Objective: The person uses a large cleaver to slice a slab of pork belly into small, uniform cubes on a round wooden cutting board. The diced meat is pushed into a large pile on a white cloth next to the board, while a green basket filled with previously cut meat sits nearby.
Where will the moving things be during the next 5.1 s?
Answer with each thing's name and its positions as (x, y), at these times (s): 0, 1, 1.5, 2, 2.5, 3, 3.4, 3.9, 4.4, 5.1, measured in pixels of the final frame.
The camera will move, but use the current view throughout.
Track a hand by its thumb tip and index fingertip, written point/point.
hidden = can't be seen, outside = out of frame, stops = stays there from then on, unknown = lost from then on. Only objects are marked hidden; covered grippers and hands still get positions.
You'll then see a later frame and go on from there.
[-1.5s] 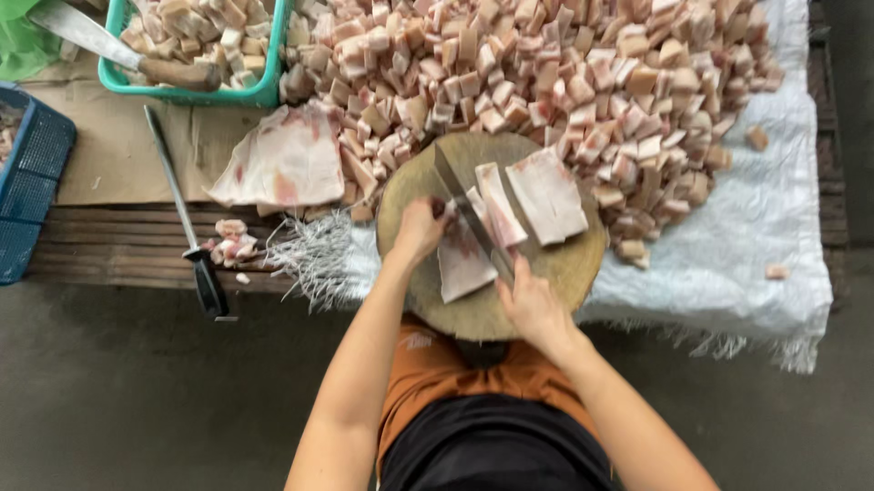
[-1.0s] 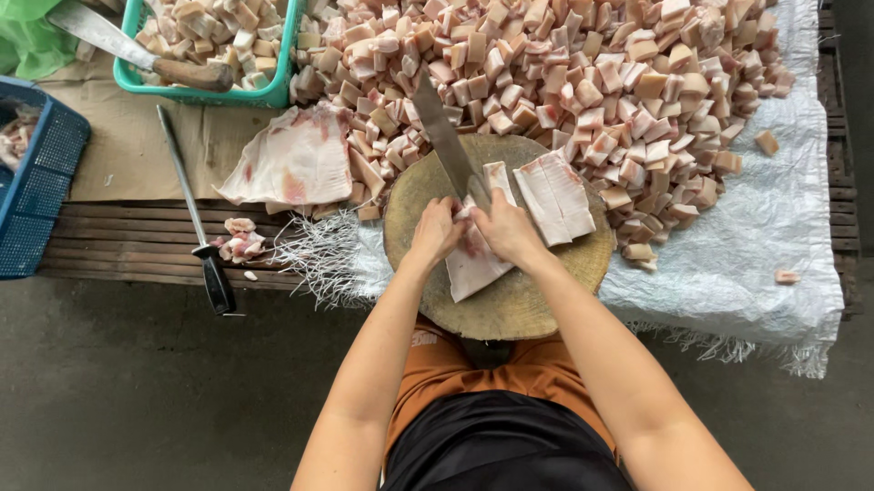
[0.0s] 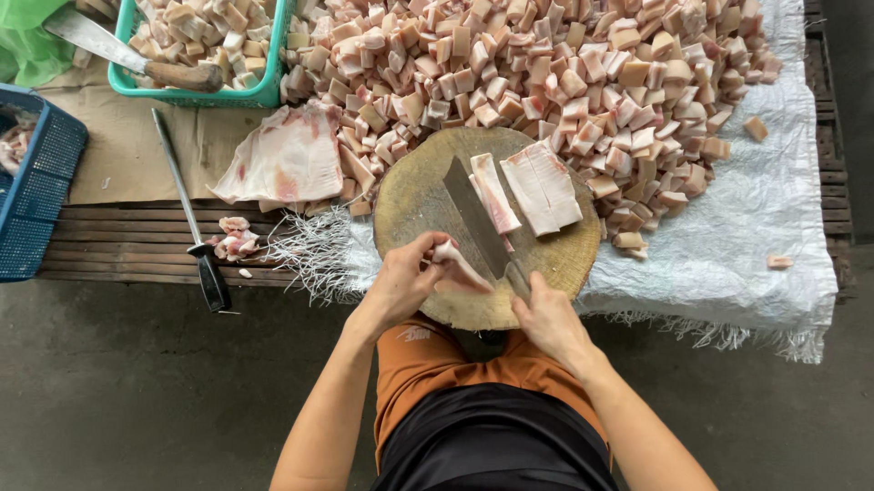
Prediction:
large cleaver: (483, 228) (451, 214) (421, 142) (486, 218) (463, 235) (583, 207) (520, 238) (565, 235) (577, 240) (555, 211)
pork belly slab: (462, 266) (454, 250) (462, 247) (458, 243) (450, 252) (410, 245) (411, 244) hidden hidden hidden
tapered pork strip: hidden hidden hidden hidden hidden hidden hidden (424, 209) (516, 220) (500, 211)
left hand: (449, 263)/(449, 244) (432, 220)/(424, 207) (452, 229)/(441, 211) (448, 240)/(442, 234) (441, 253)/(445, 243) (404, 224)/(407, 223) (411, 233)/(407, 222) (425, 218)/(423, 174) (498, 232)/(485, 218) (487, 206)/(482, 202)
right hand: (515, 295)/(529, 288) (475, 273)/(492, 257) (444, 201)/(463, 192) (516, 297)/(528, 287) (489, 295)/(506, 280) (595, 285)/(615, 271) (538, 304)/(549, 304) (572, 303)/(587, 293) (576, 307)/(591, 299) (571, 282)/(583, 270)

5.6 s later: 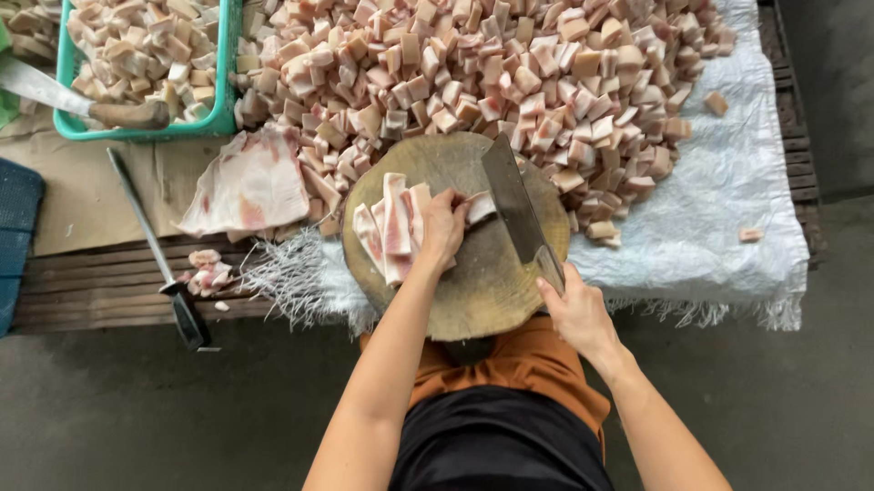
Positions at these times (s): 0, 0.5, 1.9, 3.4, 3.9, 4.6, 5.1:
large cleaver: (519, 211) (488, 222) (564, 229) (565, 221) (563, 219) (565, 218) (495, 233)
thick pork strip with tan skin: (421, 207) (421, 207) (421, 207) (439, 232) (453, 254) (521, 239) (488, 243)
left hand: (467, 207)/(465, 208) (463, 209)/(462, 204) (472, 141)/(474, 139) (421, 191)/(410, 181) (441, 228)/(436, 222) (497, 214)/(500, 214) (462, 214)/(458, 210)
right hand: (542, 284)/(551, 281) (515, 289)/(535, 277) (568, 297)/(580, 292) (570, 291)/(584, 279) (568, 294)/(584, 279) (570, 294)/(585, 278) (518, 310)/(530, 286)

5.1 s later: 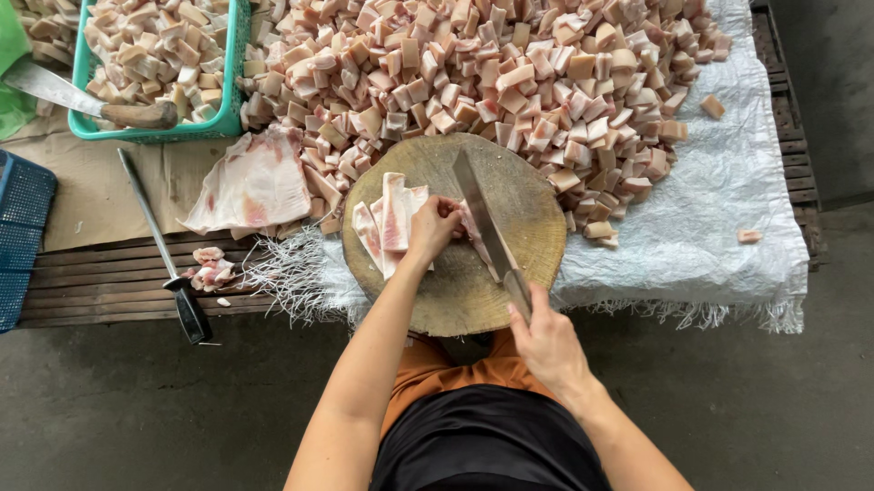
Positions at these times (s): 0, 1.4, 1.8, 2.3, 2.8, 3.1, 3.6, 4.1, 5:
large cleaver: (489, 229) (517, 188) (528, 187) (543, 199) (556, 210) (523, 175) (535, 137) (517, 155) (485, 199)
thick pork strip with tan skin: (483, 240) (483, 227) (483, 227) (492, 239) (482, 207) (478, 210) (475, 209) (469, 212) (467, 210)
left hand: (460, 212)/(456, 209) (238, 259)/(233, 259) (162, 250)/(162, 242) (472, 230)/(497, 214) (465, 197)/(462, 208) (451, 220)/(446, 210) (450, 225)/(443, 222) (452, 223)/(444, 219) (457, 219)/(447, 214)
right hand: (511, 305)/(524, 283) (535, 257)/(552, 234) (537, 259)/(555, 244) (560, 273)/(573, 255) (566, 282)/(581, 266) (539, 266)/(553, 249) (542, 253)/(560, 234) (539, 252)/(552, 238) (508, 260)/(522, 259)

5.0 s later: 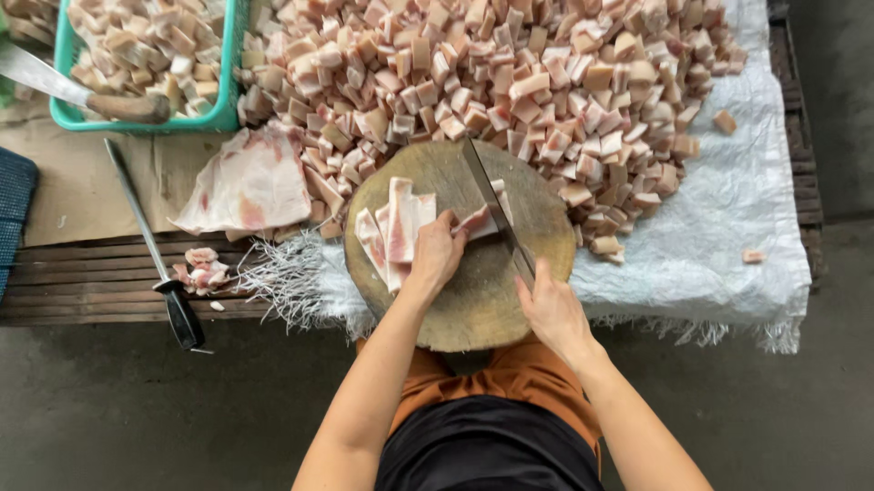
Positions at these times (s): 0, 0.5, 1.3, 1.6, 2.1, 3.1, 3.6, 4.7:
large cleaver: (497, 209) (495, 201) (491, 205) (511, 140) (519, 200) (591, 223) (596, 225) (587, 214)
flat white pork strip: (425, 211) (425, 211) (425, 211) (425, 211) (425, 211) (425, 211) (425, 211) (428, 239)
left hand: (466, 228)/(456, 222) (472, 224)/(462, 221) (470, 220)/(461, 218) (460, 224)/(452, 209) (460, 218)/(457, 214) (555, 280)/(554, 226) (488, 62)/(424, 31) (434, 206)/(423, 180)
right hand: (519, 273)/(533, 271) (514, 268)/(531, 259) (518, 277)/(538, 258) (522, 268)/(534, 262) (534, 274)/(532, 270) (588, 298)/(596, 298) (590, 300)/(598, 304) (584, 294)/(594, 290)

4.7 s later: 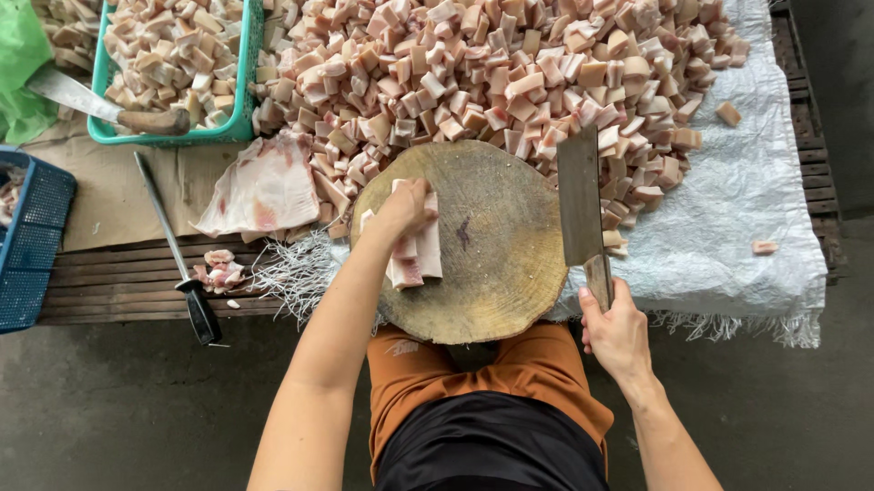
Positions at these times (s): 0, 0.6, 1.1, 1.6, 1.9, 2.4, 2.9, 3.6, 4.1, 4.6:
large cleaver: (583, 211) (564, 217) (535, 142) (533, 174) (501, 214) (506, 187) (531, 141) (507, 195) (485, 220) (480, 220)
flat white pork strip: (429, 239) (474, 211) (476, 222) (473, 226) (479, 227) (481, 227) (481, 231) (478, 241) (473, 240) hidden
left hand: (437, 208)/(426, 183) (466, 206)/(470, 187) (453, 227)/(449, 219) (459, 229)/(456, 220) (462, 230)/(457, 223) (469, 228)/(463, 223) (476, 228)/(471, 224) (479, 238)/(472, 230) (477, 240)/(470, 234) (396, 207)/(388, 194)
right hand: (581, 290)/(593, 287) (567, 289)/(587, 275) (549, 263)/(563, 250) (555, 269)/(570, 256) (523, 282)/(542, 273) (525, 277)/(538, 276) (539, 269)/(550, 265) (528, 281)/(541, 277) (518, 292)/(531, 288) (514, 298)/(523, 292)

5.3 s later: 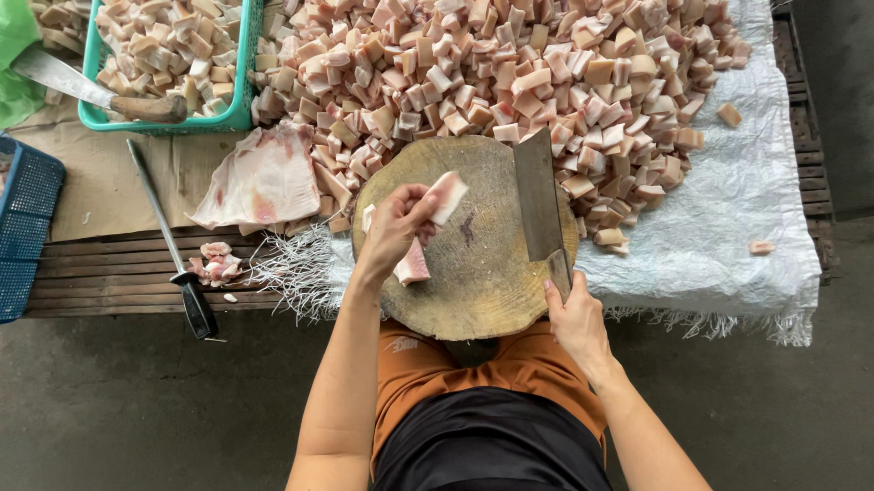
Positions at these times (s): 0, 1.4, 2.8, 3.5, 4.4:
large cleaver: (542, 209) (547, 185) (498, 212) (502, 206) (528, 140)
long pink-and-white pork strip: (437, 205) (470, 231) (478, 226) (472, 223) (480, 226)
left hand: (429, 199)/(436, 199) (447, 233)/(439, 233) (457, 226)/(448, 222) (465, 224)/(459, 223) (468, 219)/(464, 210)
right hand: (546, 282)/(565, 277) (559, 270)/(563, 267) (521, 278)/(538, 273) (527, 285)/(540, 278) (536, 272)/(549, 263)

